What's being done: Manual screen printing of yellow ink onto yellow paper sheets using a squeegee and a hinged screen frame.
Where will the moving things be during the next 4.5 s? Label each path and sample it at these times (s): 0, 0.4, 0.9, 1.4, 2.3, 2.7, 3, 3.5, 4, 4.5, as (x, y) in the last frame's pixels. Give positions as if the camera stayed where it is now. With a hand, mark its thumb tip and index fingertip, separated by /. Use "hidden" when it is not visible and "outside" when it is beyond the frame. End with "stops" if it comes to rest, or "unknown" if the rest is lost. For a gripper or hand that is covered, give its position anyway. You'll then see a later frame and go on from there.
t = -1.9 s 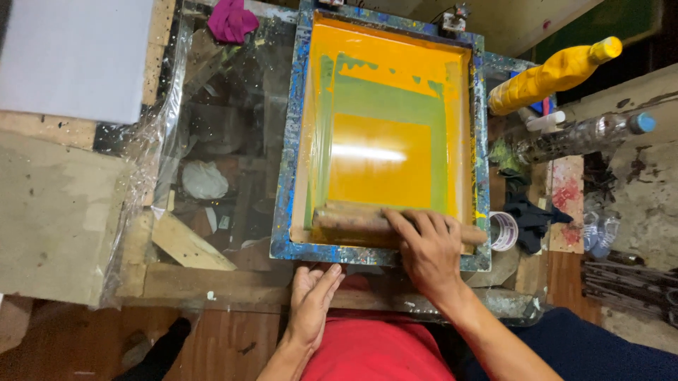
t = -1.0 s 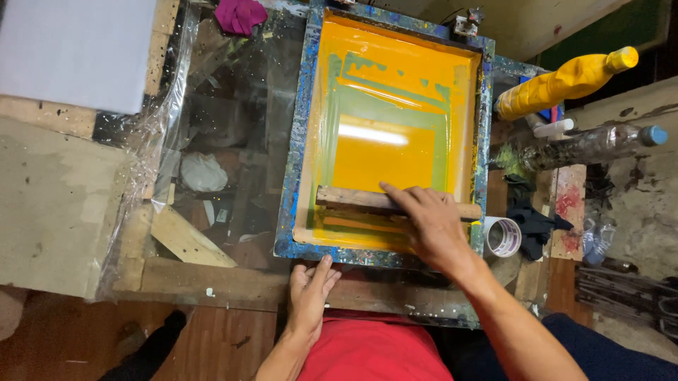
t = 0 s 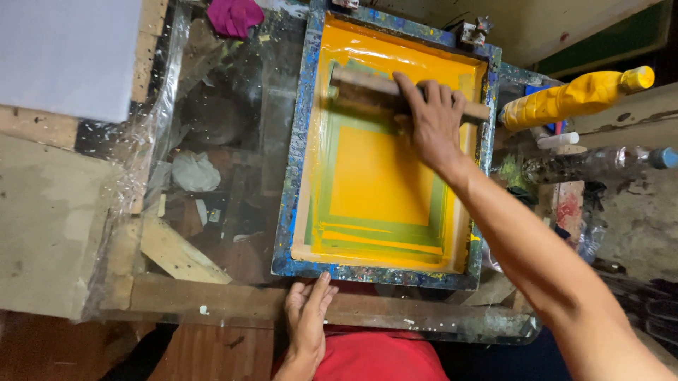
wooden squeegee: (409, 97) (443, 193) (660, 88) outside (612, 154) (481, 244) (440, 128) (413, 99) (412, 252) (409, 172)
blue hinged screen frame: (390, 150) (402, 152) (455, 96) (462, 66) (454, 119) (416, 149) (401, 152) (392, 156) stops
clear sheet with yellow print: hidden hidden (399, 215) (402, 199) (218, 226) (34, 353) hidden hidden hidden hidden
left hand: (324, 275)/(320, 283) (345, 301)/(320, 308) (346, 260)/(319, 232) (335, 247)/(335, 244) (123, 293)/(99, 288) (354, 309)/(328, 294) (337, 293)/(318, 296) (335, 292)/(316, 299) (335, 289)/(319, 296) (334, 286)/(316, 295)
right hand: (399, 119)/(399, 76) (452, 204)/(450, 180) outside outside (647, 188)/outside (496, 251)/(501, 233) (436, 138)/(437, 116) (405, 115)/(404, 91) (422, 269)/(405, 240) (413, 182)/(401, 160)

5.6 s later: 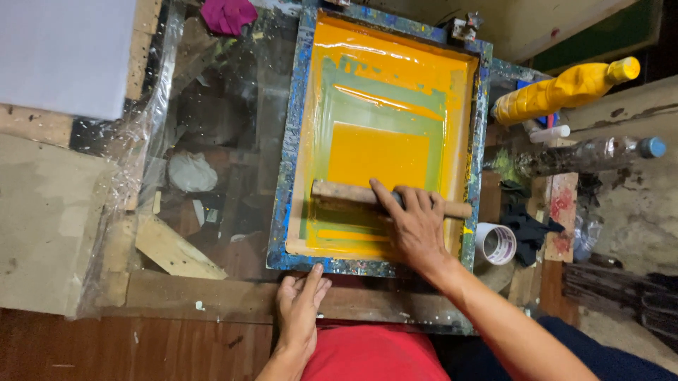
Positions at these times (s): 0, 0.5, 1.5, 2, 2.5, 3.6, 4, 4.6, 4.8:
wooden squeegee: (391, 200) (399, 87) outside hidden hidden (435, 143) (409, 52) (396, 233) (399, 253)
blue hinged screen frame: (383, 143) (383, 143) (460, 78) hidden hidden (388, 147) (388, 151) (385, 144) (385, 144)
clear sheet with yellow print: hidden hidden (380, 184) (383, 184) (312, 172) (165, 216) stops
left hand: (316, 267)/(313, 272) (316, 269)/(308, 279) (334, 250)/(309, 227) (338, 241)/(334, 242) (237, 241)/(228, 237) (328, 289)/(303, 294) (325, 285)/(300, 289) (324, 281)/(303, 292) (323, 280)/(307, 284)
right hand: (388, 219)/(375, 181) (388, 109)/(385, 63) (668, 84)/outside unknown

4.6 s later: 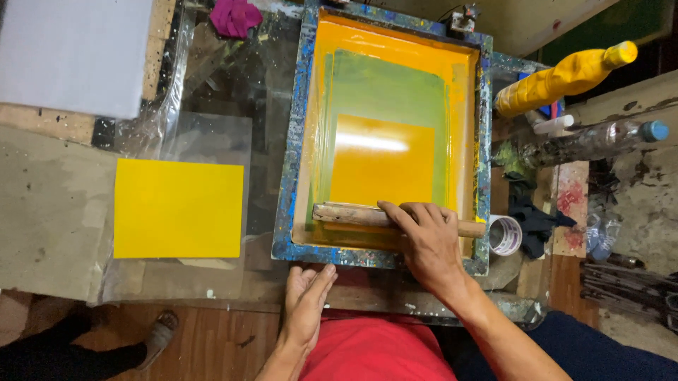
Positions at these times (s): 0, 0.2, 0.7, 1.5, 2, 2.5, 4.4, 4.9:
wooden squeegee: (398, 220) (401, 239) (400, 141) (393, 202) (395, 149) (401, 85) hidden hidden
clear sheet with yellow print: hidden hidden hidden hidden hidden hidden (299, 153) outside
left hand: (329, 270)/(309, 281) (328, 268)/(313, 272) (331, 268)/(311, 280) (320, 257)/(316, 263) (320, 258)/(314, 265) (324, 262)/(315, 263) (216, 200)/(214, 198) outside
right hand: (404, 235)/(383, 203) (409, 256)/(388, 225) (404, 154)/(389, 126) (388, 224)/(378, 185) (391, 175)/(381, 132) (395, 106)/(388, 65) unknown

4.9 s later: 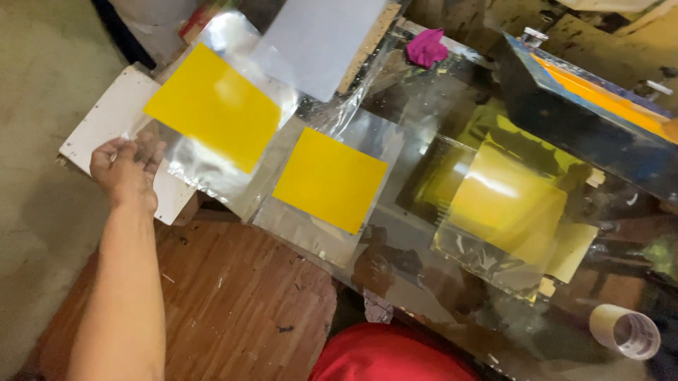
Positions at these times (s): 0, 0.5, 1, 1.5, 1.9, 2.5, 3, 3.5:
wooden squeegee: hidden hidden (596, 239) (571, 135) (533, 239) (528, 247) (562, 162) (517, 243)
blue hinged screen frame: hidden (597, 158) (539, 187) (535, 189) (536, 181) stops
clear sheet with yellow print: (214, 109) (203, 144) (223, 148) (223, 148) (223, 148) hidden hidden hidden
left hand: (130, 146)/(122, 145) (190, 199)/(153, 192) (440, 294)/(417, 282) (433, 287)/(407, 285) (437, 283)/(408, 282) (436, 284)/(413, 281) (426, 268)/(416, 278) (424, 267)/(418, 272)

